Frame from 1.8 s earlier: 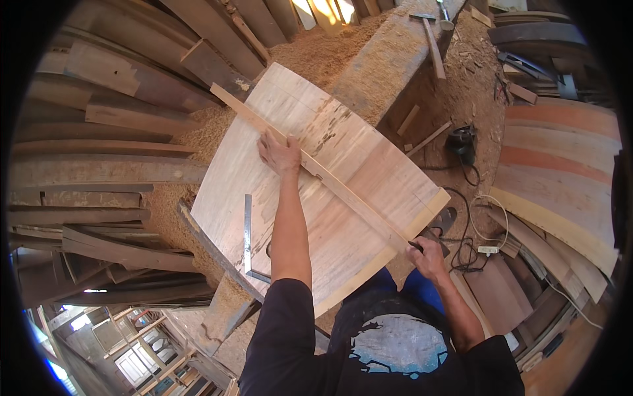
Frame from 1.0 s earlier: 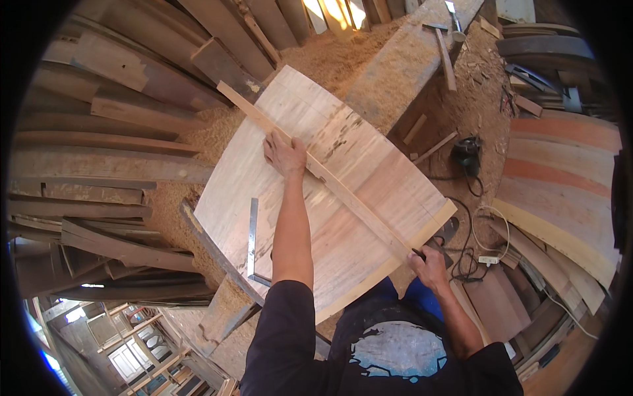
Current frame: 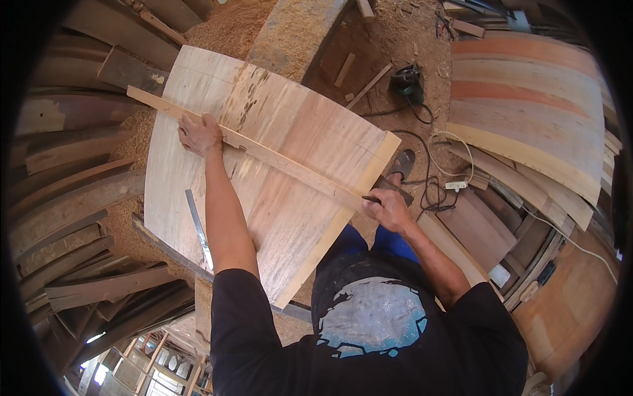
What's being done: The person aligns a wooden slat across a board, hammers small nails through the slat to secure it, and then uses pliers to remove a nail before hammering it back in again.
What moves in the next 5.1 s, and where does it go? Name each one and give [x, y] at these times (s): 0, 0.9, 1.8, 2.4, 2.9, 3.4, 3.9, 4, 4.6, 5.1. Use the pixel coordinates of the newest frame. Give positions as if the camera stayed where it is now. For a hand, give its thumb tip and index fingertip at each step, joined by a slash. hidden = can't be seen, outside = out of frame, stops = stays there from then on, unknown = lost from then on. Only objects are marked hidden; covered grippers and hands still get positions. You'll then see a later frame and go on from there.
long wooden slat: [244, 145] [240, 140] [238, 138] [231, 135] [228, 132] [232, 125] [233, 132] stops
wooden-handled hammer: [364, 7] [364, 7] [364, 7] [364, 7] [364, 7] [364, 7] [364, 7] [364, 7] outside [214, 68]
thin dark metal tool: [373, 199] [375, 199] [376, 199] [378, 200] [380, 200] [389, 184] [289, 54] [281, 55] [293, 59] [293, 59]
left hand: [205, 115]/[182, 115] [211, 115]/[185, 116] [210, 116]/[189, 114] [196, 110]/[180, 109] [202, 108]/[184, 104] [200, 104]/[185, 101] [199, 111]/[184, 107] [195, 112]/[181, 108] [202, 109]/[186, 103] [202, 110]/[186, 105]
right hand: [367, 204]/[369, 203] [369, 203]/[372, 198] [370, 203]/[372, 198] [372, 203]/[373, 198] [375, 204]/[375, 197] [388, 191]/[392, 184] [305, 62]/[303, 55] [296, 62]/[295, 55] outside [227, 76]/[224, 57]

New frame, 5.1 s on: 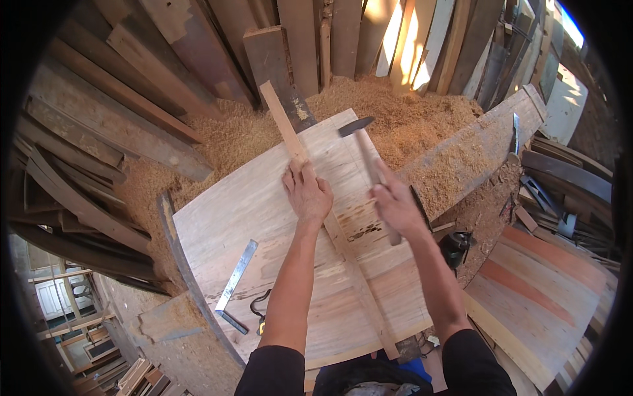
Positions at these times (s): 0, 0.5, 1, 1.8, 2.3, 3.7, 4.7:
long wooden slat: [329, 222] [328, 220] [328, 220] [329, 222] [335, 229] [339, 326] [332, 252]
wooden-handled hammer: [372, 170] [341, 178] [338, 180] [334, 166] [363, 189] stops
left hand: [318, 181]/[308, 162] [317, 181]/[306, 163] [316, 182]/[305, 163] [318, 183]/[307, 164] [316, 178]/[307, 161] [292, 221]/[310, 217] [333, 260]/[331, 253]
right hand: [376, 188]/[379, 161] [344, 187]/[342, 167] [343, 190]/[339, 168] [349, 192]/[342, 159] [380, 239]/[387, 229] outside/[366, 388] [386, 355]/[378, 343]

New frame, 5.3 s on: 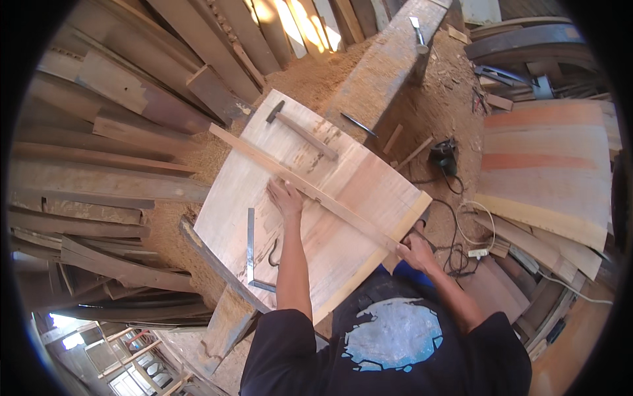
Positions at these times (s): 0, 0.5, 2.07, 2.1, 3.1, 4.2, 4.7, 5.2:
long wooden slat: [302, 185] [301, 178] [309, 183] [309, 183] [302, 173] stops
left hand: [288, 182]/[269, 177] [275, 151]/[253, 147] [264, 142]/[251, 142] [265, 142]/[252, 143] [273, 143]/[256, 139] stops

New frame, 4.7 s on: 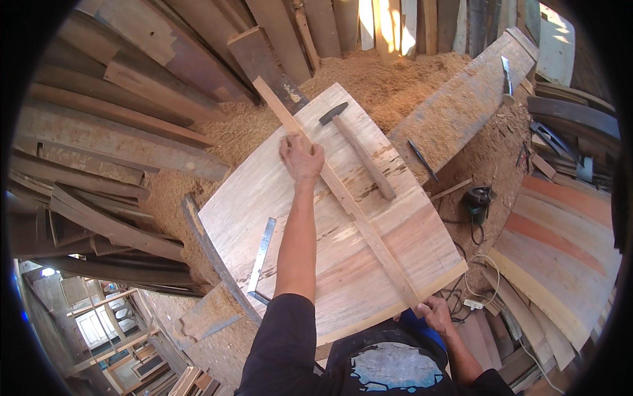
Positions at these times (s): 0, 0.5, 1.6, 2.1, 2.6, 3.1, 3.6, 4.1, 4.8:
wooden-handled hammer: [362, 154] [362, 154] [362, 154] [354, 145] [342, 144] [322, 140] [317, 140] [341, 136] [323, 142]
right hand: [421, 307]/[419, 305] [421, 307]/[420, 306] [378, 186]/[384, 165] [367, 177]/[373, 166] [361, 175]/[364, 158] [351, 165]/[333, 137] [350, 164]/[330, 138] [362, 164]/[356, 134] [349, 164]/[331, 138]

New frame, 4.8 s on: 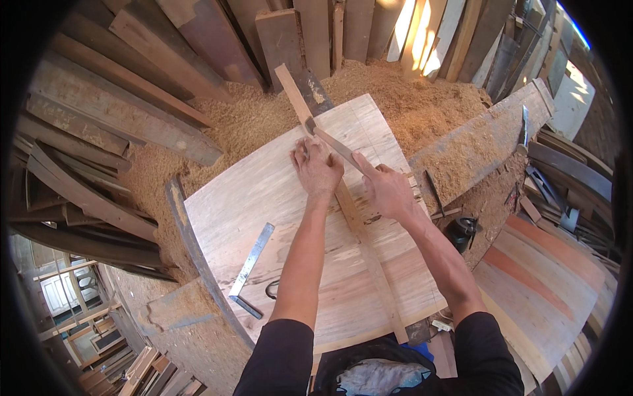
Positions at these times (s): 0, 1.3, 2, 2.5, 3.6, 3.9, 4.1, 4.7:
long wooden slat: [346, 203] [355, 200] [350, 226] [355, 227] [351, 224] stops
wooden-handled hammer: [350, 156] [401, 209] stops
left hand: [333, 157]/[310, 138] [341, 149]/[320, 133] [370, 298]/[360, 276] [375, 297]/[364, 277] [387, 321]/[386, 321] [395, 317]/[395, 313] [397, 319]/[397, 313] [397, 319]/[390, 306]
right hand: [368, 182]/[357, 152] [430, 258]/[436, 248] [400, 327]/[400, 323] [403, 322]/[401, 321] stops

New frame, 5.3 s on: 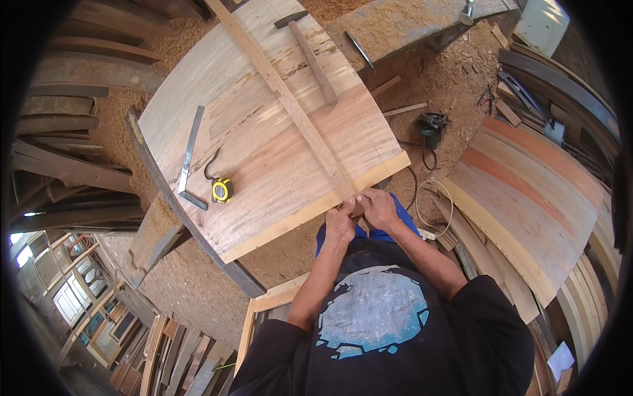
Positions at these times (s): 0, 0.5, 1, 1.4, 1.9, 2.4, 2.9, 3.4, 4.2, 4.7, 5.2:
long wooden slat: [283, 93] [278, 89] [279, 85] [284, 84] [288, 88] [287, 88] [289, 90] [287, 92] [289, 85] [288, 88] [291, 81]
wooden-handled hammer: [312, 58] [312, 58] [305, 53] [312, 59] [369, 167] [371, 197] [373, 188] [369, 200] [364, 167] [334, 182] [310, 191]
left hand: [353, 199]/[345, 188] [354, 202]/[344, 190] [356, 201]/[346, 190] [359, 202]/[350, 191] [358, 198]/[352, 189] [356, 194]/[349, 186] [358, 194]/[351, 185] [355, 194]/[351, 187] [357, 191]/[354, 186] [359, 192]/[352, 181] [362, 187]/[353, 177]
right hand: [360, 198]/[361, 199] [362, 191]/[368, 194] [319, 85]/[331, 67] [325, 91]/[334, 86] [379, 190]/[382, 177] [382, 208]/[389, 195] [383, 197]/[393, 192] [382, 203]/[391, 196] [382, 185]/[386, 170] [376, 177]/[368, 160] [355, 171]/[344, 160]

